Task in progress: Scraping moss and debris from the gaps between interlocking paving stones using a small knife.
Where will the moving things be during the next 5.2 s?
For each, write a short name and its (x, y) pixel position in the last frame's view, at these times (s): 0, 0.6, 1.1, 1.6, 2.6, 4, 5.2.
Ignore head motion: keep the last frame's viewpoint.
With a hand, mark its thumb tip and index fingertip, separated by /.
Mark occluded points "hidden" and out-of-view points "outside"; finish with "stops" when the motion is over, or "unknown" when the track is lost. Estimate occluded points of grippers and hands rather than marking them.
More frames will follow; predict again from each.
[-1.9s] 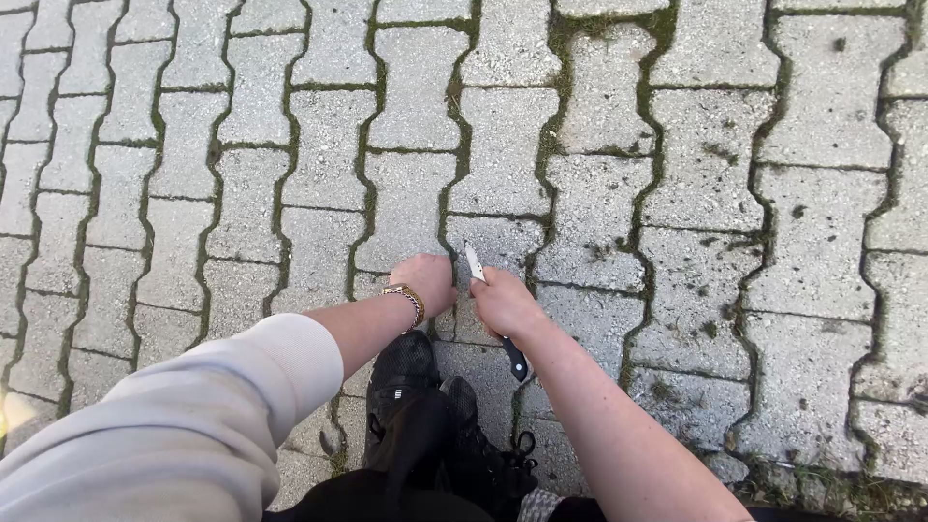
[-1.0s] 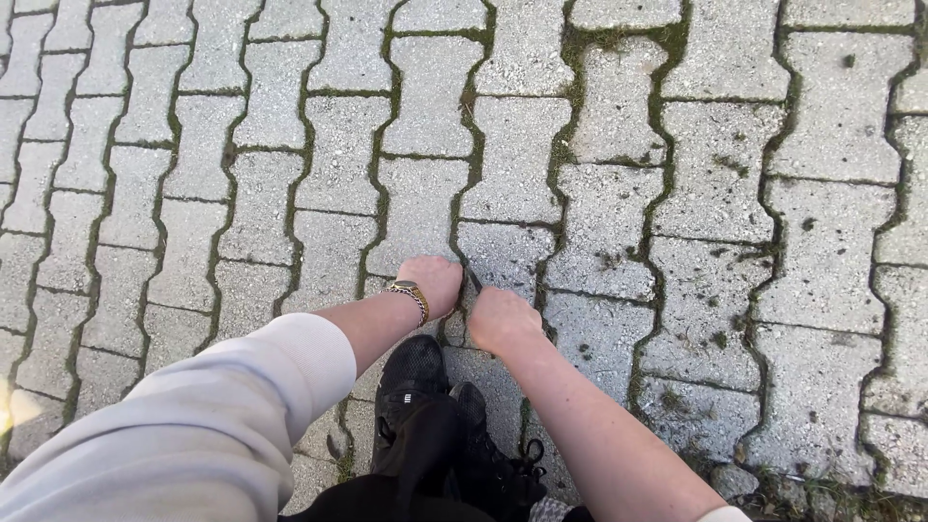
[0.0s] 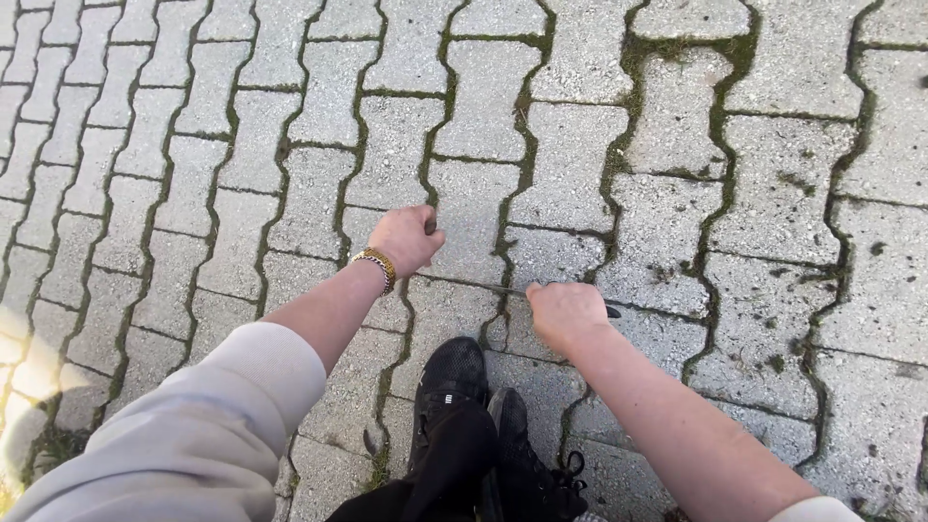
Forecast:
small knife with black handle: (534, 296) (515, 290) (503, 290) (660, 321) (619, 278) (598, 263) (592, 243)
left hand: (442, 241)/(432, 244) (415, 255)/(410, 258) (412, 273)/(405, 276) (442, 294)/(438, 288) (456, 302)/(451, 304) (482, 300)/(476, 301) (467, 297)/(464, 298)
right hand: (550, 307)/(544, 305) (522, 297)/(521, 300) (512, 304)/(513, 307) (717, 357)/(679, 334) (613, 288)/(608, 305) (589, 277)/(584, 295) (585, 244)/(569, 265)

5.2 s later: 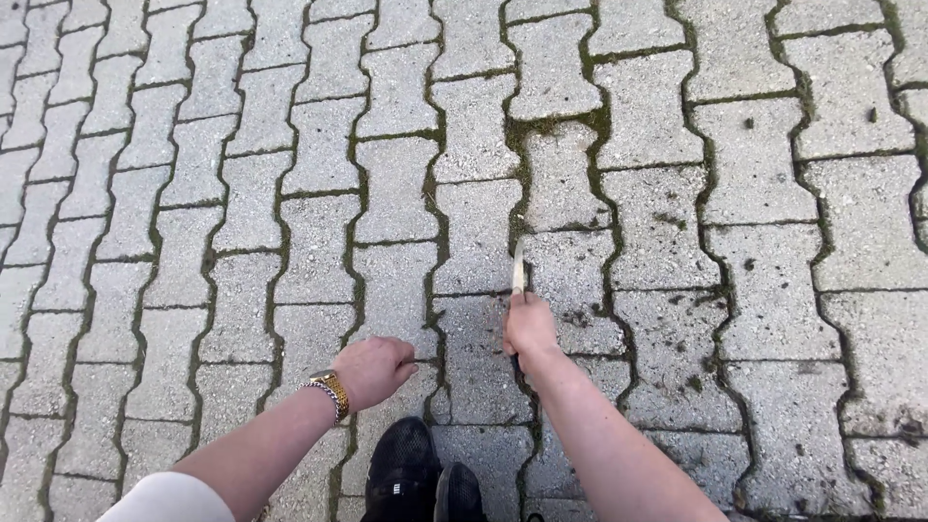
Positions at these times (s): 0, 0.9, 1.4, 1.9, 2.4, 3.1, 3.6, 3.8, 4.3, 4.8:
small knife with black handle: (518, 293) (524, 290) (509, 287) (510, 270) (511, 252) (509, 223) (580, 228) (574, 227) (529, 264) (524, 257)
left hand: (409, 368)/(408, 370) (414, 374)/(409, 375) (405, 381)/(399, 382) (408, 383)/(405, 385) (415, 384)/(398, 394) (409, 387)/(389, 397) (409, 381)/(392, 393) (403, 378)/(386, 392) (416, 377)/(398, 384) (404, 380)/(398, 382)
right hand: (512, 295)/(501, 318) (520, 306)/(529, 313) (509, 292)/(492, 299) (515, 270)/(500, 281) (514, 253)/(507, 257) (509, 224)/(497, 231) (580, 230)/(613, 256) (570, 227)/(605, 243) (529, 259)/(540, 280) (521, 273)/(533, 288)

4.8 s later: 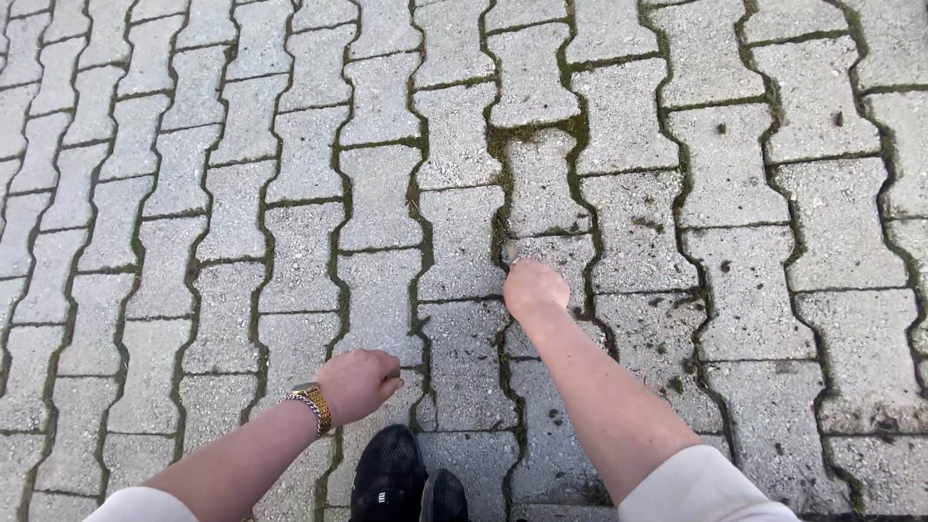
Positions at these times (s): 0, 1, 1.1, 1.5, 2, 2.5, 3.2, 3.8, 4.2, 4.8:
small knife with black handle: (515, 261) (493, 255) (470, 279) (508, 279) (504, 269) (446, 250) (623, 290) (591, 289) (569, 288) (567, 287)
left hand: (396, 385)/(390, 387) (397, 383)/(396, 384) (395, 388)/(394, 389) (388, 387)/(385, 389) (392, 385)/(391, 383) (393, 381)/(392, 381) (454, 353)/(431, 359) (594, 301)/(582, 299) (580, 296)/(561, 296) (581, 299)/(566, 303)
right hand: (512, 276)/(524, 291) (479, 262)/(477, 281) (462, 287)/(464, 304) (501, 295)/(502, 311) (497, 291)/(488, 299) (448, 243)/(438, 258) (618, 304)/(623, 320) (571, 340)/(556, 353) (562, 314)/(542, 315) (556, 311)/(535, 313)

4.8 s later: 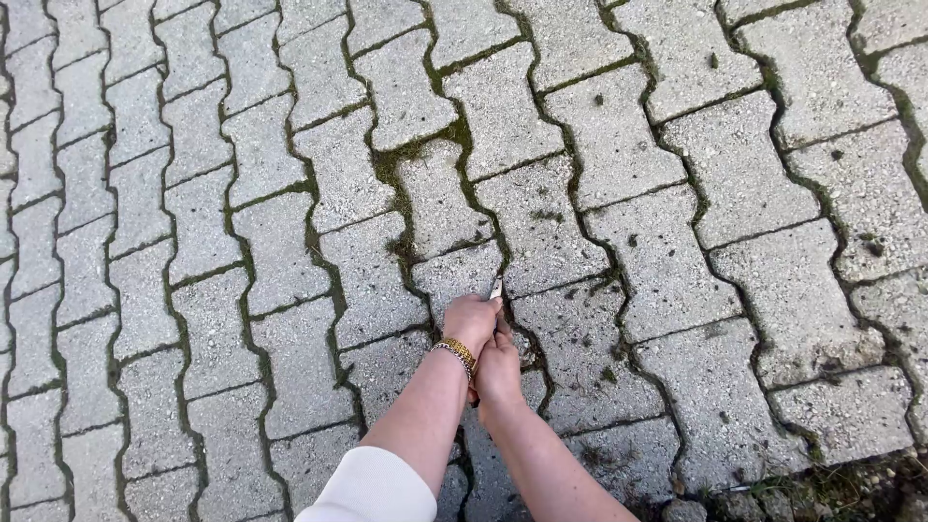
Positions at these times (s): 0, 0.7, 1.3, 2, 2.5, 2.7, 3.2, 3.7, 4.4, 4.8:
small knife with black handle: (496, 300) (498, 315) (496, 288) (503, 286) (506, 274) hidden hidden hidden hidden hidden
left hand: (513, 308)/(503, 314) (513, 326)/(502, 335) (512, 292)/(504, 301) (516, 293)/(506, 301) (527, 278)/(519, 291) (530, 268)/(534, 283) (532, 253)/(547, 269) (535, 240)/(531, 262) (532, 267)/(518, 276) (513, 267)/(503, 273)
right hand: (488, 329)/(468, 335) (488, 352)/(469, 352) (502, 325)/(479, 331) (502, 322)/(481, 329) (506, 312)/(497, 325) (512, 311)/(511, 321) (543, 302)/(545, 307) (537, 287)/(538, 287) (541, 305)/(542, 307) (522, 302)/(524, 301)

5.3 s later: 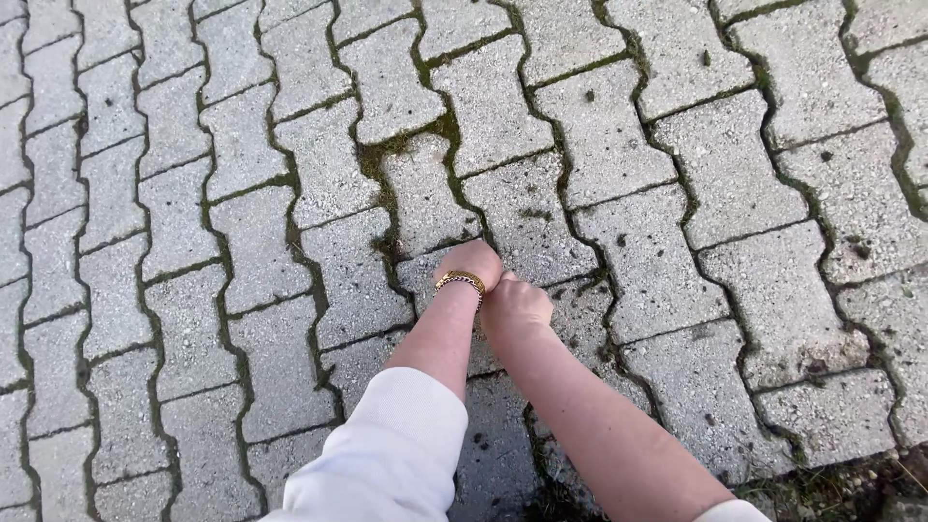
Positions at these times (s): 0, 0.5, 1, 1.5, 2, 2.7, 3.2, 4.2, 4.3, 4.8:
small knife with black handle: hidden hidden (505, 256) (500, 305) hidden hidden (618, 304) (666, 223) (651, 221) (623, 241)
left hand: (491, 262)/(483, 270) (502, 249)/(498, 256) (485, 289)/(477, 295) (497, 321)/(485, 304) (536, 446)/(528, 426) (478, 381)/(474, 360) (446, 343)/(450, 327) (416, 268)/(399, 277) (420, 284)/(399, 291) (393, 301)/(413, 295)
right hand: (504, 303)/(506, 300) (515, 299)/(518, 289) (518, 282)/(523, 282) (518, 335)/(524, 332) (579, 408)/(566, 381) (632, 421)/(599, 403) (632, 329)/(633, 315) (662, 242)/(681, 232) (648, 237)/(664, 226) (625, 256)/(639, 247)

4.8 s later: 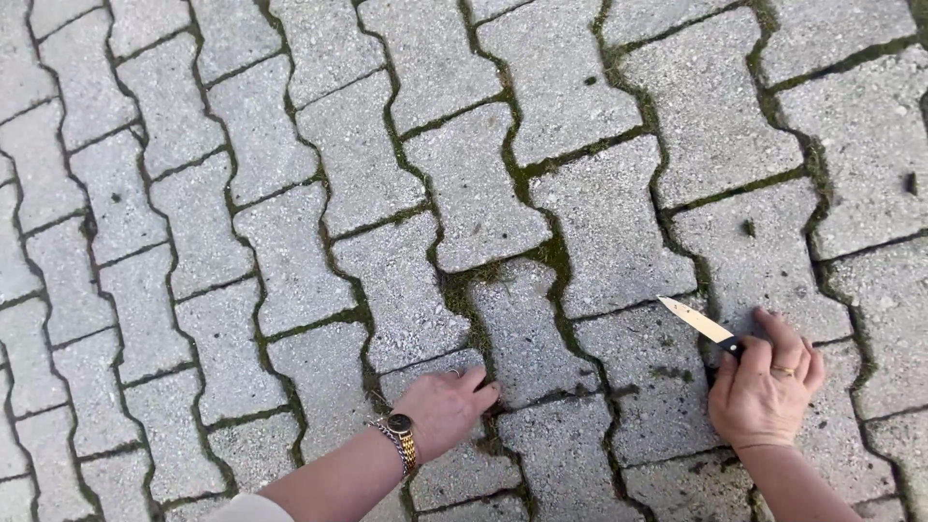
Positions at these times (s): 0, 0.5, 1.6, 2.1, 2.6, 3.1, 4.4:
small knife with black handle: (722, 338) (708, 325) (702, 329) (705, 324) (715, 316) (693, 314) (553, 351)
left hand: (464, 406)/(485, 398) (490, 485)/(483, 426) (518, 503)/(513, 496) (527, 507)/(501, 480) (385, 394)/(374, 369) (381, 405)/(362, 360) (408, 360)/(403, 356)
right hand: (726, 359)/(742, 347) (712, 345)/(726, 336) (707, 348)/(723, 335) (709, 344)/(726, 331) (717, 339)/(737, 325) (728, 351)/(746, 356) (550, 376)/(557, 373)

